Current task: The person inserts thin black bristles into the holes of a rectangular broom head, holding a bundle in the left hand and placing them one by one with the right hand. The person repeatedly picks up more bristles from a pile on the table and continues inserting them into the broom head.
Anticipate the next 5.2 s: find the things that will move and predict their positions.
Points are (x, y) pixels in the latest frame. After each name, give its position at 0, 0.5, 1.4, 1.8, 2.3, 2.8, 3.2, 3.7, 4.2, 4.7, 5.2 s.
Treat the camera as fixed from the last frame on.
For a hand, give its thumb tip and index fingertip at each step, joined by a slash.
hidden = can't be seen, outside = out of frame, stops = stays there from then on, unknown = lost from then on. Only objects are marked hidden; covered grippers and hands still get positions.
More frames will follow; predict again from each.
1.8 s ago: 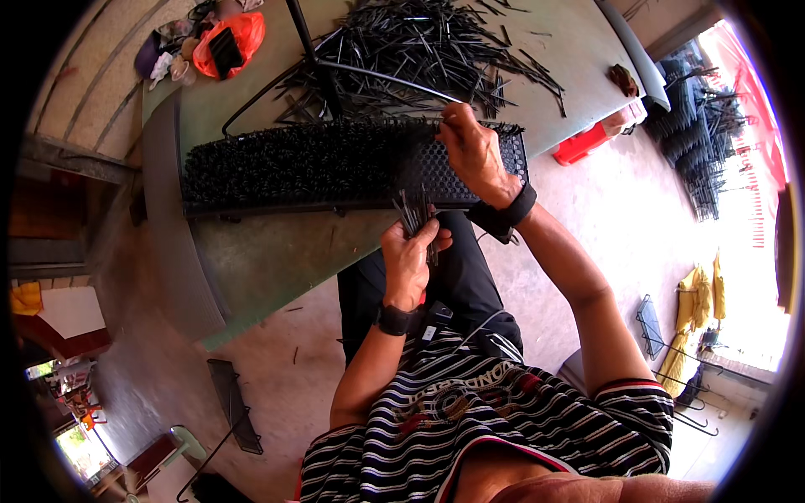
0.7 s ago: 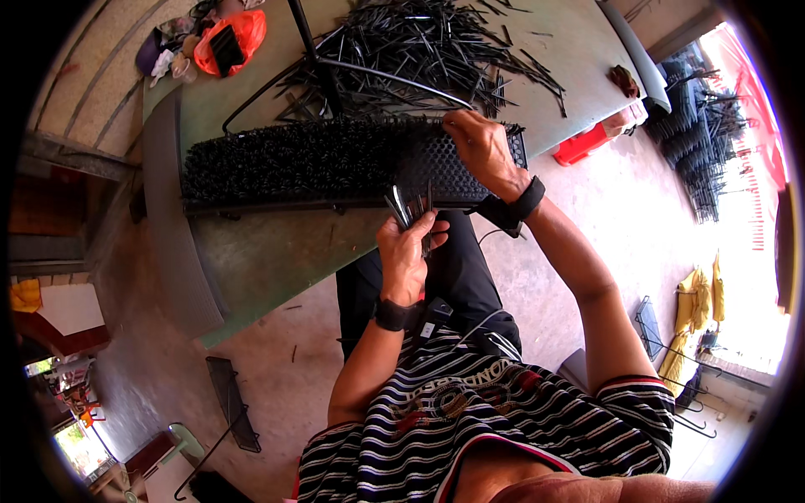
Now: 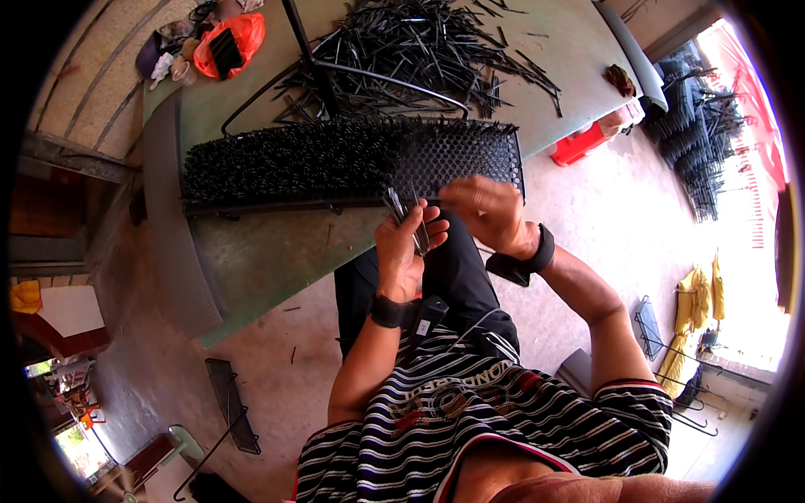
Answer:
left hand: (419, 206)/(425, 204) (442, 214)/(437, 206) (427, 217)/(426, 207) (424, 216)/(422, 209) (420, 213)/(418, 202) stops
right hand: (451, 205)/(444, 191) (447, 185)/(448, 188) (462, 117)/(465, 101) (444, 134)/(442, 128) (450, 130)/(458, 120) (431, 134)/(435, 127) (420, 137)/(431, 138) (453, 123)/(457, 113) (434, 135)/(439, 131) (467, 124)/(475, 116) (453, 134)/(455, 129)

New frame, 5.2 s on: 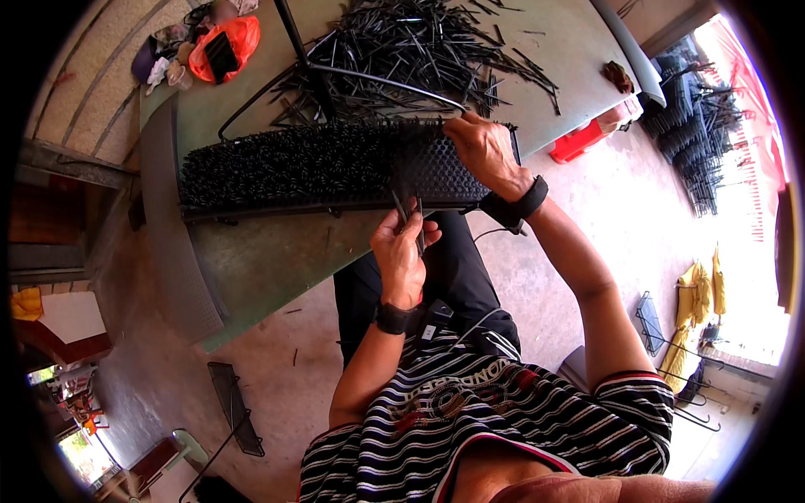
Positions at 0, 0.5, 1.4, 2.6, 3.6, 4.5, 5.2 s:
bundle of black bristles: (409, 210) (436, 208) (416, 198) (433, 198) hidden hidden hidden
left hand: (418, 212)/(419, 204) (445, 204)/(450, 198) (424, 201)/(429, 197) (437, 203)/(451, 201) (484, 205)/(481, 195) (453, 168)/(452, 164) (453, 175)/(451, 167)
right hand: (452, 134)/(454, 130) (450, 195)/(457, 204) (464, 132)/(464, 122) (484, 119)/(485, 111) (498, 119)/(502, 110) (505, 96)/(506, 60) (445, 100)/(462, 71)

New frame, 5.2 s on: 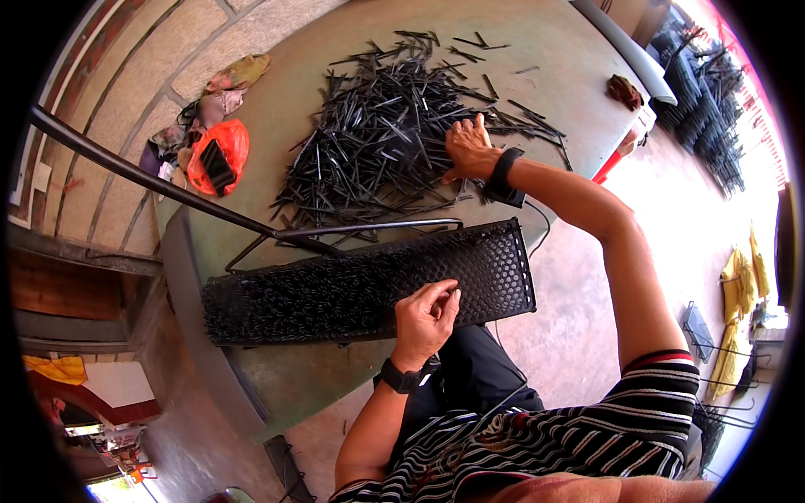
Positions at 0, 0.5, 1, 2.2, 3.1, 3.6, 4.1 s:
right hand: (447, 182)/(459, 143) (468, 153)/(465, 132) (559, 173)/(538, 107) (522, 124)/(533, 133) (487, 157)/(496, 153) (493, 160)/(461, 119) (459, 141)/(451, 132)

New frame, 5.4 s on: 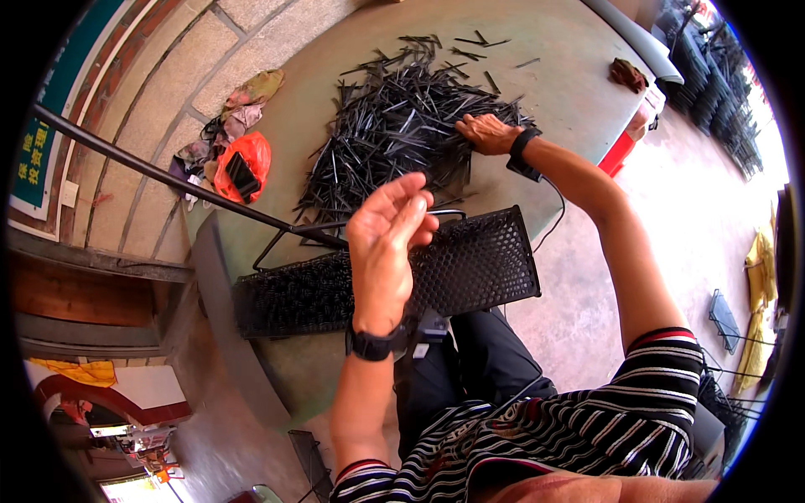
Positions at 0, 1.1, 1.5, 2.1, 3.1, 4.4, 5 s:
thick bundle of black bristles: hidden (458, 82) (507, 140) (511, 155) (461, 123) (404, 87) (412, 207)
left hand: (420, 200)/(421, 182) (477, 162)/(469, 153) (497, 175)/(481, 140) (501, 182)/(510, 152) (471, 106)/(463, 97) (446, 80)/(400, 71) (435, 205)/(448, 187)
right hand: (471, 138)/(465, 129) (467, 104)/(472, 87) (503, 155)/(507, 141) (499, 169)/(509, 144) (453, 125)/(437, 108) (433, 112)/(426, 101) (468, 164)/(447, 206)

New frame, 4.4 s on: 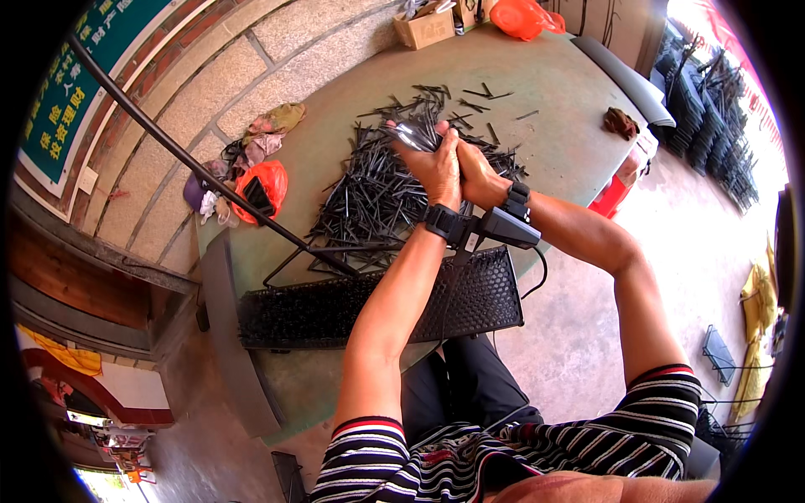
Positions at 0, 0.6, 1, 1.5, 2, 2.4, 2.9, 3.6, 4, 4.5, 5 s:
thick bundle of black bristles: (416, 133) (415, 236) (416, 346) (417, 363) (422, 348) (427, 335) (422, 333) (419, 330) (432, 327) (429, 326) (421, 325)
single black bristle: hidden hidden hidden (422, 324) (466, 300) hidden hidden hidden hidden hidden hidden
left hand: (452, 130)/(414, 119) (434, 235)/(446, 221) (434, 354)/(443, 339) (436, 374)/(441, 354) (441, 350)/(444, 337) (452, 336)/(447, 324) (444, 336)/(441, 328) (441, 328)/(435, 314) (461, 330)/(458, 318) (451, 325)/(447, 312) (443, 324)/(439, 313)
right hand: (439, 157)/(434, 147) (465, 203)/(445, 238) (417, 287)/(404, 295) (416, 317)/(419, 324) (458, 277)/(461, 292) (462, 296)/(458, 297) (476, 250)/(479, 241) (468, 331)/(453, 323) (470, 300)/(469, 300) (484, 248)/(483, 233) (479, 294)/(464, 286)

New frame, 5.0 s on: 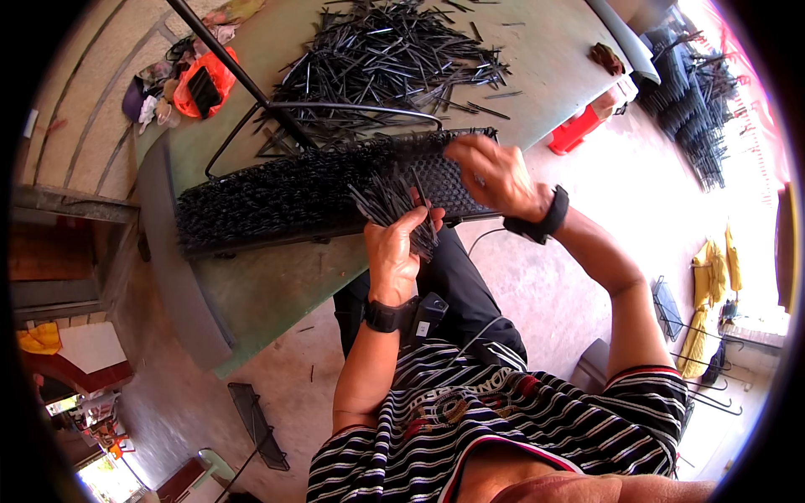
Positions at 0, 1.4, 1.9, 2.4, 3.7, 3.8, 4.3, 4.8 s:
thick bundle of black bristles: (396, 207) (412, 208) (417, 211) (425, 209) (423, 212) (424, 211) (447, 215) (447, 214)
single black bristle: hidden hidden hidden hidden hidden hidden (476, 150) (472, 134)
left hand: (423, 206)/(418, 194) (441, 206)/(437, 197) (445, 210)/(444, 199) (450, 209)/(452, 198) (453, 211)/(448, 200) (457, 212)/(451, 201) (476, 218)/(474, 207) (475, 220)/(475, 211)
right hand: (467, 174)/(453, 162) (448, 173)/(449, 170) (482, 121)/(481, 113) (452, 165)/(449, 163) (476, 135)/(474, 130) (472, 144)/(471, 137) (494, 127)/(490, 121) (479, 136)/(478, 129)

